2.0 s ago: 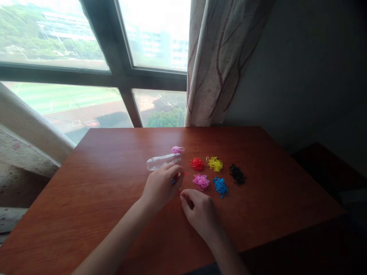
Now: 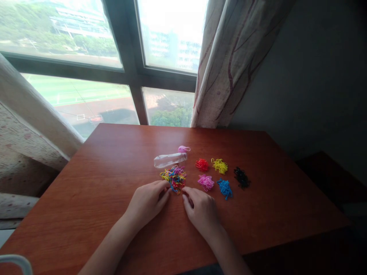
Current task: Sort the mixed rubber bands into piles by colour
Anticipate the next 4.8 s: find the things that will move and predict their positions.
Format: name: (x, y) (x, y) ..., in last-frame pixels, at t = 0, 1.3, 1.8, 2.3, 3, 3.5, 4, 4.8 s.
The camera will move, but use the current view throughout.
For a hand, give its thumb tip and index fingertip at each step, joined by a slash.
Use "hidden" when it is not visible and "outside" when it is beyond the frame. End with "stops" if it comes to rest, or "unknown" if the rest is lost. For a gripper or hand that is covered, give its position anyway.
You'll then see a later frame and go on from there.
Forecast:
black rubber band: (182, 190) (229, 183) (247, 181) hidden hidden hidden hidden hidden
left hand: (168, 190)/(172, 191) (167, 191)/(171, 192) (167, 192)/(169, 192) (168, 192)/(170, 193) (167, 191)/(170, 193) (167, 191)/(170, 191) (168, 191)/(173, 188) (173, 188)/(176, 184)
right hand: (187, 197)/(181, 192) (230, 185)/(229, 185) (248, 183)/(248, 182) (225, 186)/(223, 186) (191, 194)/(186, 195) (188, 195)/(184, 197) stops

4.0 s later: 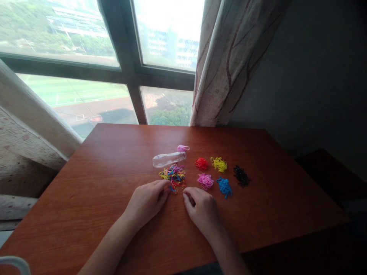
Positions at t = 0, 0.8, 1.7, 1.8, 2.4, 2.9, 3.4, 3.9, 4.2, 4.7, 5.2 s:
red rubber band: hidden (174, 183) (174, 183) (175, 183) (201, 158) hidden hidden hidden hidden hidden hidden
red rubber band: hidden hidden hidden hidden hidden (178, 170) (202, 156) (201, 154) (200, 153) (197, 157) hidden
left hand: (167, 190)/(172, 187) (172, 187)/(175, 184) (171, 186)/(172, 186) (173, 185)/(174, 185) (199, 159)/(201, 159) (176, 174)/(178, 173) (198, 157)/(199, 159) unknown

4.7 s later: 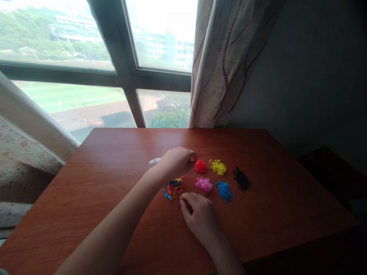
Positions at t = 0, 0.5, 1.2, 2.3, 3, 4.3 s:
blue rubber band: hidden (169, 197) (169, 197) (169, 199) (221, 196) hidden
left hand: (193, 161)/(195, 163) (162, 191)/(166, 191) (159, 192)/(165, 191) (159, 196)/(165, 195) (159, 194)/(164, 194) (168, 197)/(173, 197)
right hand: (185, 201)/(180, 202) (185, 201)/(179, 202) (182, 202)/(178, 203) (175, 203)/(173, 207) (222, 201)/(222, 204) (186, 202)/(183, 205)

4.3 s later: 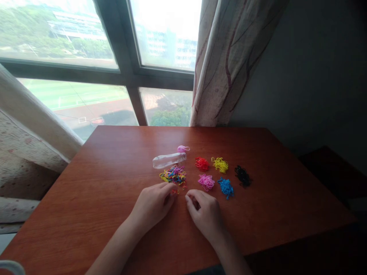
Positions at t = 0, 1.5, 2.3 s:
red rubber band: (174, 192) (175, 191) (179, 184)
left hand: (172, 193)/(176, 193) (172, 192)/(177, 192) (178, 185)/(180, 186)

